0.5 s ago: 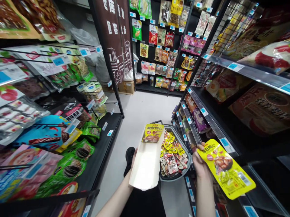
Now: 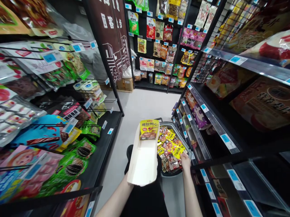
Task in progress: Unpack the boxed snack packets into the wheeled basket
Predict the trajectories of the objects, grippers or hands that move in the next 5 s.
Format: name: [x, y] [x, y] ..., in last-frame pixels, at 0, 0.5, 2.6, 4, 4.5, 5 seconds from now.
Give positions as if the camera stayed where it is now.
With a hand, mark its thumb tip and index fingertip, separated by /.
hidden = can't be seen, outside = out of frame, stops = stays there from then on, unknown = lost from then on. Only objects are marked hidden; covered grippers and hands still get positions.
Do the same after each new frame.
yellow cardboard snack box: hidden [154, 161] [150, 157] outside outside outside
yellow snack packet: [199, 154] [179, 147] hidden hidden hidden hidden
yellow snack packet: hidden [162, 134] [177, 148] hidden hidden hidden

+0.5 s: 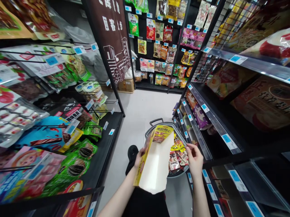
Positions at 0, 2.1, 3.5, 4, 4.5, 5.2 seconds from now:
yellow cardboard snack box: [154, 162] [150, 157] outside outside stops
yellow snack packet: [162, 134] [177, 148] hidden hidden hidden hidden
left hand: [145, 149]/[156, 152] [141, 148]/[153, 150] [195, 200]/[196, 185] [196, 199]/[196, 184] [196, 203]/[197, 188] [197, 202]/[196, 187]
right hand: [186, 147]/[185, 145] [177, 150]/[174, 152] outside outside outside outside

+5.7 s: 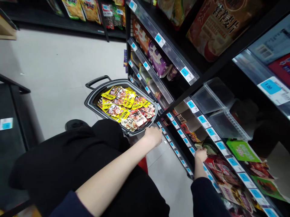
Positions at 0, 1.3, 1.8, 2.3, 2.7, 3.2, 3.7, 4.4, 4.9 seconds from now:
pale green cardboard snack box: [207, 148] [198, 165] [176, 128] [144, 93] [147, 89] [131, 83] [133, 82] [138, 86] [147, 89]
green snack packet: hidden hidden hidden hidden [134, 78] [214, 119] [191, 129] [149, 118] hidden
green snack packet: hidden hidden hidden hidden hidden [144, 72] [147, 63] [160, 75] [157, 83]
left hand: [162, 140]/[160, 129] [159, 141]/[159, 132] [156, 104]/[161, 112] [124, 88]/[145, 87] [124, 82]/[144, 81] [98, 71]/[127, 66] [94, 69]/[122, 63] [105, 74]/[127, 68] [119, 80]/[137, 75]
right hand: [199, 147]/[203, 149] [202, 175]/[202, 177] unknown

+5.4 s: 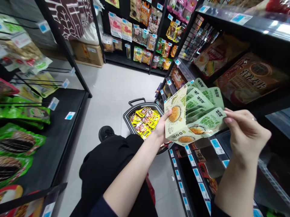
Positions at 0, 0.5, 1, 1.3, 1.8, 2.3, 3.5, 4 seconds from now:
pale green cardboard snack box: [186, 121] [186, 120] [181, 118] [173, 115] [176, 114] [181, 117] [179, 116] [177, 114]
green snack packet: [207, 124] [209, 124] [250, 162] [219, 160] [175, 140] hidden hidden hidden
green snack packet: hidden hidden [194, 115] [180, 105] [186, 102] [203, 117] [203, 152] [164, 142]
left hand: [170, 111]/[182, 110] [172, 113]/[183, 113] [167, 108]/[181, 108] [161, 107]/[175, 105] [162, 105]/[175, 102] [165, 108]/[179, 105] [162, 103]/[178, 101] [158, 102]/[174, 99]
right hand: [222, 117]/[226, 113] [230, 117]/[235, 115] [217, 137]/[219, 140] [197, 145]/[200, 147] [176, 138]/[174, 141] [208, 128]/[209, 124] [206, 134]/[205, 133] [160, 141]/[159, 144]

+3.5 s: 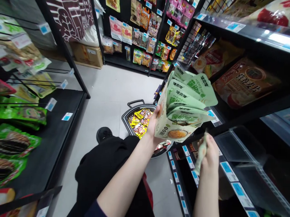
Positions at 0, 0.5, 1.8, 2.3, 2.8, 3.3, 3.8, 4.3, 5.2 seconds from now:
pale green cardboard snack box: [178, 118] [175, 116] [178, 117] [175, 116] [178, 119] [179, 120] [181, 121] [177, 118] [167, 130]
green snack packet: [201, 154] [163, 144] hidden hidden hidden hidden hidden hidden hidden
green snack packet: hidden hidden [245, 160] [166, 143] hidden hidden hidden hidden hidden
green snack packet: hidden hidden hidden hidden hidden [197, 126] [212, 127] [217, 154] hidden
left hand: [161, 106]/[176, 103] [157, 105]/[173, 102] [162, 108]/[177, 107] [157, 103]/[173, 101] [162, 108]/[175, 107] [164, 111]/[178, 110] [167, 111]/[180, 111] [161, 107]/[176, 106] [157, 112]/[172, 111]
right hand: [204, 135]/[203, 135] [159, 143]/[158, 146] [218, 139]/[223, 141] [169, 144]/[172, 147] unknown

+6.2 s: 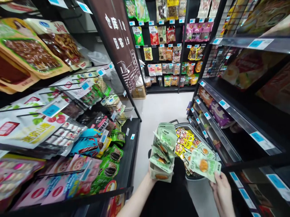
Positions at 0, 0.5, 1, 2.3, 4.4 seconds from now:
pale green cardboard snack box: [162, 159] [170, 158] [172, 160] [166, 160] [165, 159]
green snack packet: [204, 166] [204, 152] hidden hidden hidden
left hand: [159, 154]/[169, 155] [162, 150]/[172, 147] [161, 153]/[173, 152] [158, 152]/[170, 154] [158, 150]/[171, 151]
right hand: [213, 170]/[214, 171] [195, 155]/[196, 157] [193, 171]/[189, 170] unknown

